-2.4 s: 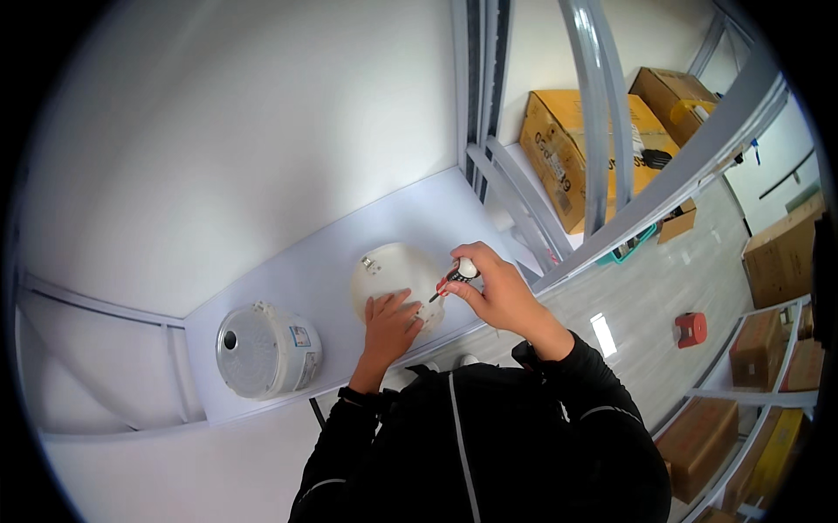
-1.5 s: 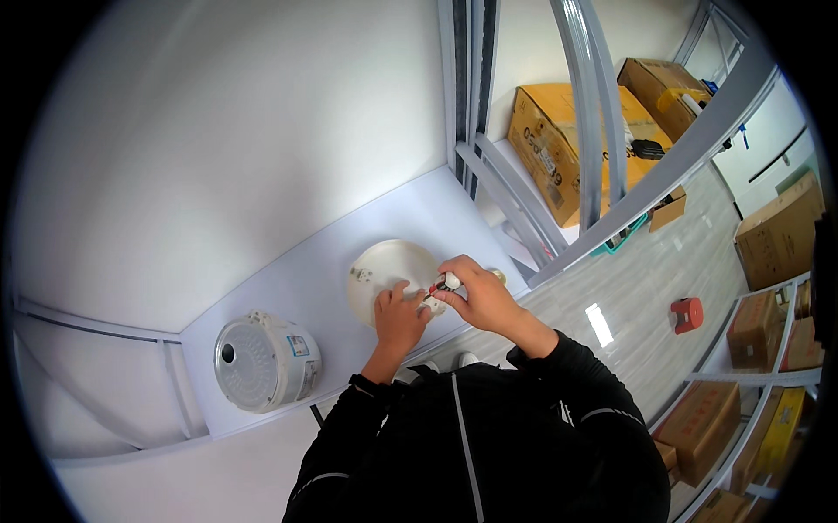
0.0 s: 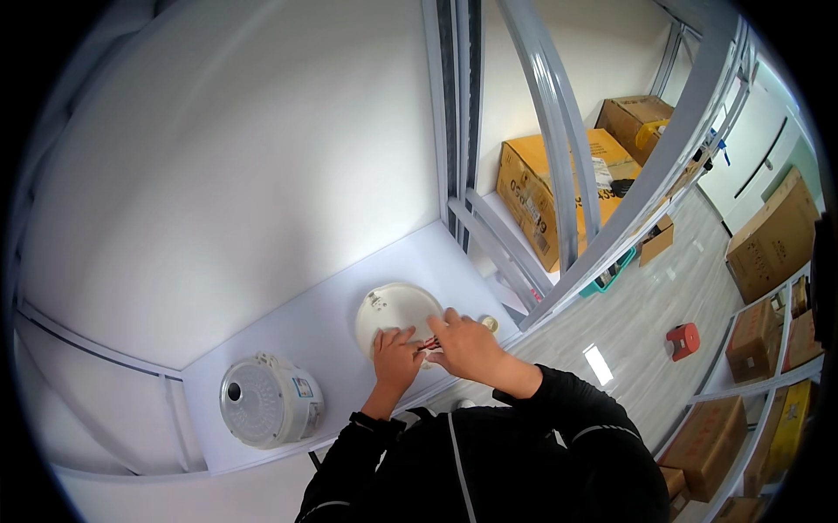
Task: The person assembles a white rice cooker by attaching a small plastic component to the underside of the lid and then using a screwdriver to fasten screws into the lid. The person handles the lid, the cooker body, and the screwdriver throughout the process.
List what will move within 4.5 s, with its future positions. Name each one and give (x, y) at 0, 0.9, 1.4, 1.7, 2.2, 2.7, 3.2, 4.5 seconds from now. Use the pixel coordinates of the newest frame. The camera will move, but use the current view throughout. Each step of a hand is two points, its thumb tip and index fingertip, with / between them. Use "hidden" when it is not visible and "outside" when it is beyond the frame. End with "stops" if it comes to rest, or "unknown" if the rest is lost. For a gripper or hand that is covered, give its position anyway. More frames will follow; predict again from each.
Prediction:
red, black and white screwdriver: (432, 344) (417, 352) (423, 345) (424, 345) (430, 347) (427, 335) (463, 311) (508, 313)
left hand: (423, 353)/(421, 345) (420, 354)/(416, 339) (423, 352)/(419, 339) (424, 351)/(420, 335) (425, 351)/(419, 330) (421, 347)/(417, 334) (411, 347)/(406, 341) (444, 326)/(423, 304)
right hand: (436, 345)/(434, 330) (431, 358)/(415, 342) (434, 355)/(428, 337) (432, 358)/(428, 339) (436, 355)/(428, 335) (432, 345)/(429, 320) (466, 321)/(472, 295) (509, 326)/(517, 301)

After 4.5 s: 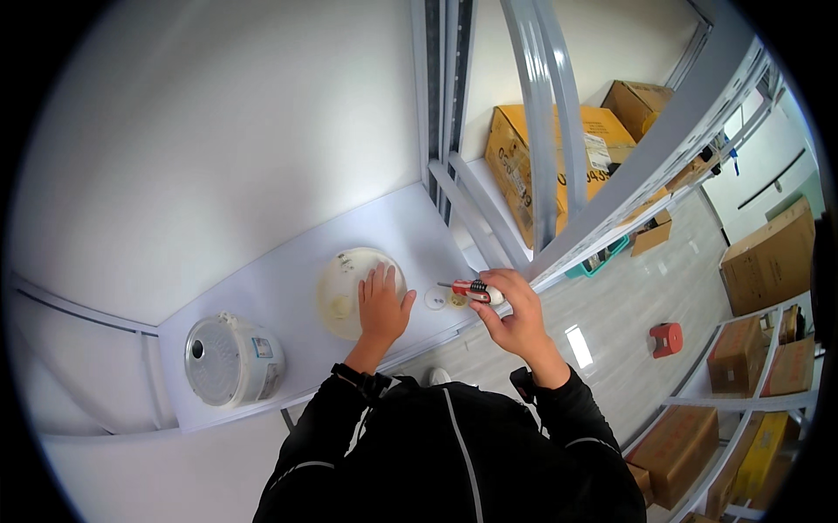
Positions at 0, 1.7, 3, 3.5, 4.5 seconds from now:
red, black and white screwdriver: (473, 289) (388, 322) (392, 317) (386, 324) (393, 323)
left hand: (412, 294)/(392, 269) (391, 330)/(383, 325) (394, 333)/(387, 329) stops
right hand: (473, 304)/(483, 277) (392, 333)/(386, 308) (406, 320)/(404, 300) (387, 330)/(381, 310) (397, 324)/(388, 301)

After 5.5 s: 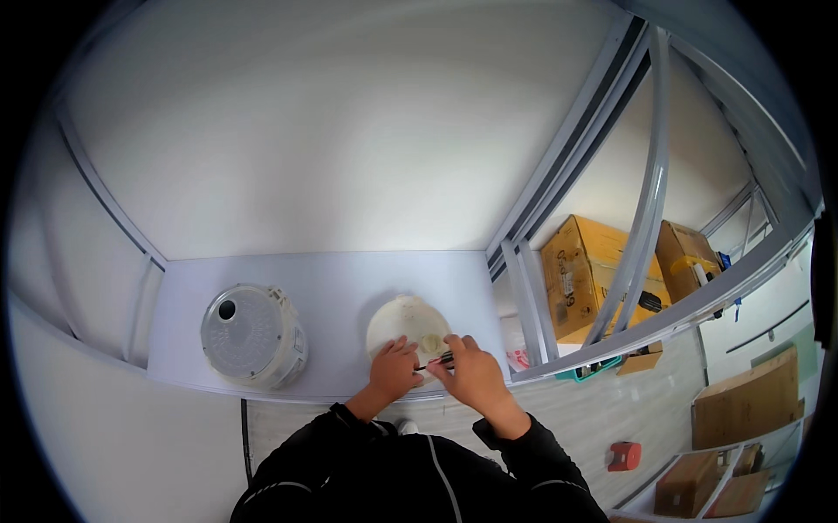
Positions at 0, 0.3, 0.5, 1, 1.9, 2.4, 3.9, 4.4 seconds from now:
red, black and white screwdriver: (441, 362) (439, 360) (439, 360) (433, 350) (472, 338) (512, 342) (449, 355) (446, 355)
left hand: (418, 378)/(413, 370) (415, 376)/(410, 371) (415, 373)/(408, 369) (409, 369)/(406, 355) (406, 361)/(401, 360) (450, 363)/(448, 357) (414, 386)/(409, 362) (421, 384)/(415, 363)
right hand: (438, 368)/(443, 347) (432, 366)/(440, 343) (430, 365)/(443, 343) (426, 356)/(431, 333) (468, 347)/(476, 328) (507, 349)/(521, 332) (447, 364)/(453, 343) (444, 365)/(450, 344)

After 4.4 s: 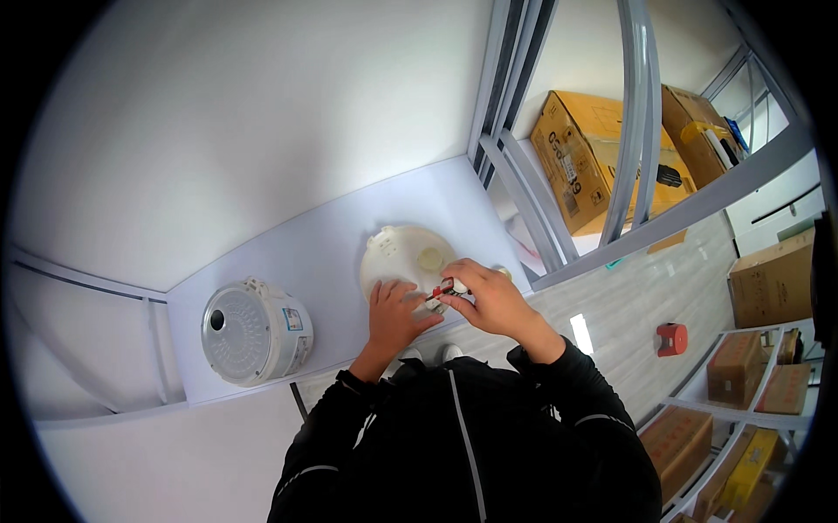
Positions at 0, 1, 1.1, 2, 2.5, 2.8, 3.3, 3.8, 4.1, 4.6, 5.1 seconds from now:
red, black and white screwdriver: (444, 288) (443, 285) (443, 285) (449, 288) (451, 287) (459, 286) (455, 283) (451, 285) (446, 290) (448, 276) (496, 263)
left hand: (437, 318)/(424, 298) (444, 314)/(428, 296) (445, 315)/(428, 297) (447, 310)/(431, 296) (448, 303)/(435, 291) (449, 308)/(435, 294) (442, 302)/(438, 294) (431, 303)/(430, 296) (430, 305)/(424, 297) (423, 301)/(418, 292) (412, 286)/(406, 282)
right hand: (445, 299)/(445, 274) (447, 294)/(446, 272) (447, 293)/(447, 271) (451, 294)/(449, 271) (446, 290)/(449, 263) (465, 284)/(466, 260) (457, 288)/(452, 266) (450, 289)/(447, 264) (443, 298)/(439, 270) (447, 286)/(446, 257) (492, 274)/(500, 245)

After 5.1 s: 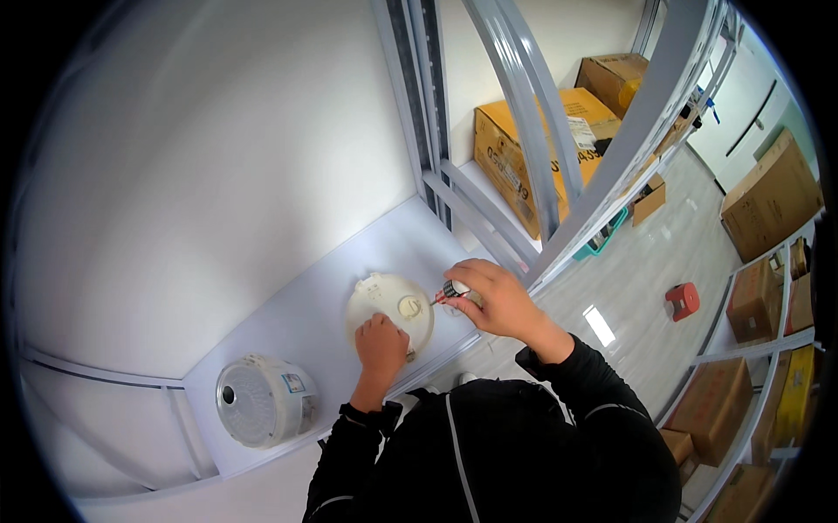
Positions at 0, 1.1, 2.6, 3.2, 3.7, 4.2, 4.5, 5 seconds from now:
red, black and white screwdriver: (450, 292) (502, 307) (425, 357) (374, 452) (394, 473) (403, 476) (408, 474) (439, 461)
round white cooker lid: (389, 318) (384, 320) (328, 356) (334, 455) (359, 468) (367, 466) (355, 472) (333, 470)
curved white plastic lid handle: hidden hidden (355, 351) (345, 444) (365, 478) (379, 482) (386, 484) (402, 472)
left hand: (397, 330)/(390, 328) (438, 314)/(421, 286) (362, 405)/(354, 386) (358, 504)/(330, 460) (357, 491)/(321, 465) (369, 492)/(349, 481) (362, 489)/(335, 480) (334, 487)/(306, 480)
right hand: (451, 303)/(449, 275) (502, 318)/(499, 296) (402, 368)/(399, 338) (351, 467)/(344, 439) (375, 481)/(369, 464) (373, 485)/(382, 464) (374, 481)/(385, 464) (405, 470)/(416, 455)

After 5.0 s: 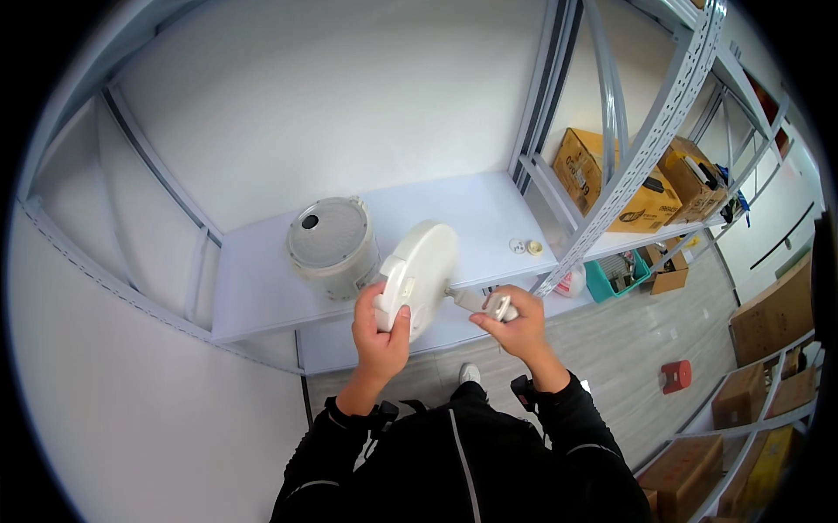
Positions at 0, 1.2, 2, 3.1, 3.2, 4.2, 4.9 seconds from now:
red, black and white screwdriver: (507, 311) (496, 283) hidden (516, 227) (515, 225) (486, 204) (392, 202)
round white cooker lid: (418, 280) (434, 272) (440, 259) (445, 248) (445, 247) (447, 240) (447, 240)
white rice cooker body: (334, 247) (334, 247) (334, 247) (334, 247) (334, 247) (330, 247) (317, 243)
curved white plastic lid handle: (479, 302) (491, 248) (479, 237) stops
left hand: (402, 307)/(384, 283) (443, 307)/(454, 301) (447, 296)/(459, 285) (454, 284)/(467, 268) (455, 282)/(467, 265) (369, 240)/(362, 234) (340, 262)/(337, 257)
right hand: (471, 318)/(488, 301) (496, 286)/(488, 273) (492, 270)/(483, 267) (509, 234)/(500, 216) (511, 233)/(501, 214) (481, 210)/(479, 171) (392, 203)/(401, 160)

